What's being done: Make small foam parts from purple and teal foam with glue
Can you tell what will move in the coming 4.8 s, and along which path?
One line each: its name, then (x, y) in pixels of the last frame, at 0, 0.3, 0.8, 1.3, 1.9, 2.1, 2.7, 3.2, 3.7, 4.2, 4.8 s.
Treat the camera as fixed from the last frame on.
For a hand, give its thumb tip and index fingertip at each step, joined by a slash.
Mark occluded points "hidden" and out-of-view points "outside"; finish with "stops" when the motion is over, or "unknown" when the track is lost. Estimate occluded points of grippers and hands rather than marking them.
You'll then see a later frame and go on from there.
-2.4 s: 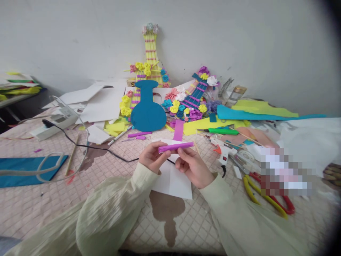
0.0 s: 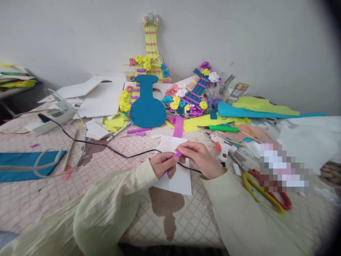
right hand: (179, 149)/(178, 155) (181, 149)/(176, 153) (179, 151)/(176, 153) (179, 152)/(174, 151) (181, 151)/(179, 158) (181, 151)/(178, 156) (180, 154)/(179, 160) (181, 151)/(178, 157) (180, 150)/(179, 157) (178, 153)/(181, 162) (179, 152)/(179, 161)

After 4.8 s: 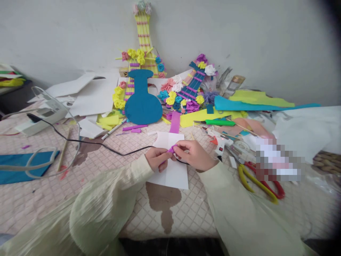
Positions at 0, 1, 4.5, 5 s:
rolled purple foam strip: (167, 156) (167, 153) (164, 144) (163, 144)
left hand: (174, 153)/(174, 161) (172, 149)/(175, 153) (164, 145)/(171, 153) (163, 144)/(173, 144)
right hand: (175, 148)/(175, 156) (216, 148)/(223, 158) unknown

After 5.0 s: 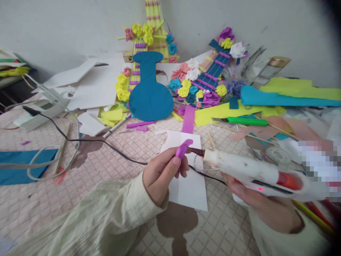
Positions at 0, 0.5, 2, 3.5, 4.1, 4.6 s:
rolled purple foam strip: (179, 156) (171, 152) (186, 172) (182, 176) (181, 178) (181, 179)
white hot glue gun: hidden (267, 142) (248, 150) stops
left hand: (180, 157)/(192, 157) (171, 149)/(178, 141) (193, 166)/(190, 168) (193, 167)/(191, 169) stops

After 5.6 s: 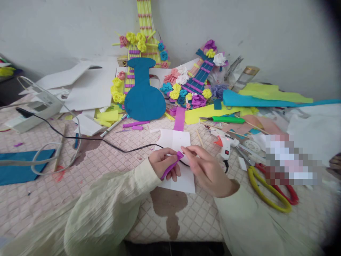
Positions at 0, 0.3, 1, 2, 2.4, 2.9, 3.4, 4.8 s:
rolled purple foam strip: (172, 165) (171, 166) (184, 164) (188, 164) (186, 160) (185, 171) (183, 168) (176, 153)
left hand: (183, 155)/(179, 158) (182, 156)/(179, 159) (185, 164)/(189, 165) (187, 163)/(190, 167) (187, 160)/(188, 163) (191, 170)/(193, 165) (189, 167)/(187, 157) (178, 156)/(180, 155)
right hand: (190, 162)/(179, 149) (188, 166)/(176, 152) (193, 156)/(186, 157) (198, 156)/(189, 157) (195, 156)/(188, 155) (192, 155)/(187, 153) (193, 153)/(190, 154) (271, 185)/(265, 172)

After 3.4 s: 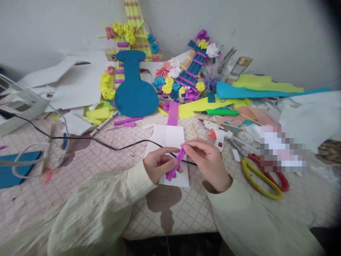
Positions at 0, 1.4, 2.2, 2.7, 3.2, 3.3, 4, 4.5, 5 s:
rolled purple foam strip: (176, 163) (168, 148) (165, 146) (149, 137) (117, 132) (118, 137) (131, 144) (136, 147) (135, 147)
scissors with yellow and red handles: (255, 166) (250, 164) (278, 200) (264, 180) (183, 138) (182, 143) (174, 156) stops
left hand: (181, 162)/(180, 152) (170, 150)/(172, 150) (167, 149)/(169, 143) (152, 140)/(149, 131) (130, 135)/(116, 126) (131, 137)/(115, 130) (143, 142)/(131, 140) (147, 147)/(136, 144) (146, 145)/(136, 144)
right hand: (185, 147)/(182, 148) (264, 175)/(259, 162) (303, 227)/(289, 202) (265, 181)/(239, 170) (170, 145)/(175, 127) (169, 152)/(175, 134) (165, 162)/(169, 147) stops

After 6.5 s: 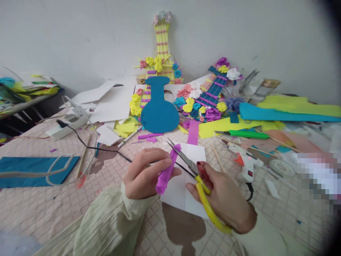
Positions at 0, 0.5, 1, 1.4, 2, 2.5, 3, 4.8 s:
scissors with yellow and red handles: (199, 179) (200, 180) (201, 180) (201, 179) (203, 178) (201, 179) (202, 183) (200, 188)
left hand: (179, 167)/(172, 164) (178, 166)/(171, 162) (174, 165)/(170, 161) (173, 164)/(171, 161) (169, 163)/(168, 159) (180, 169)/(175, 164) (185, 169)/(175, 161) (176, 161)/(173, 153)
right hand: (187, 185)/(199, 179) (188, 190)/(195, 178) (188, 191)/(192, 170) (191, 190)/(194, 164) (190, 189)/(196, 160) (189, 189)/(192, 170) (192, 192)/(193, 185) (198, 199)/(195, 207)

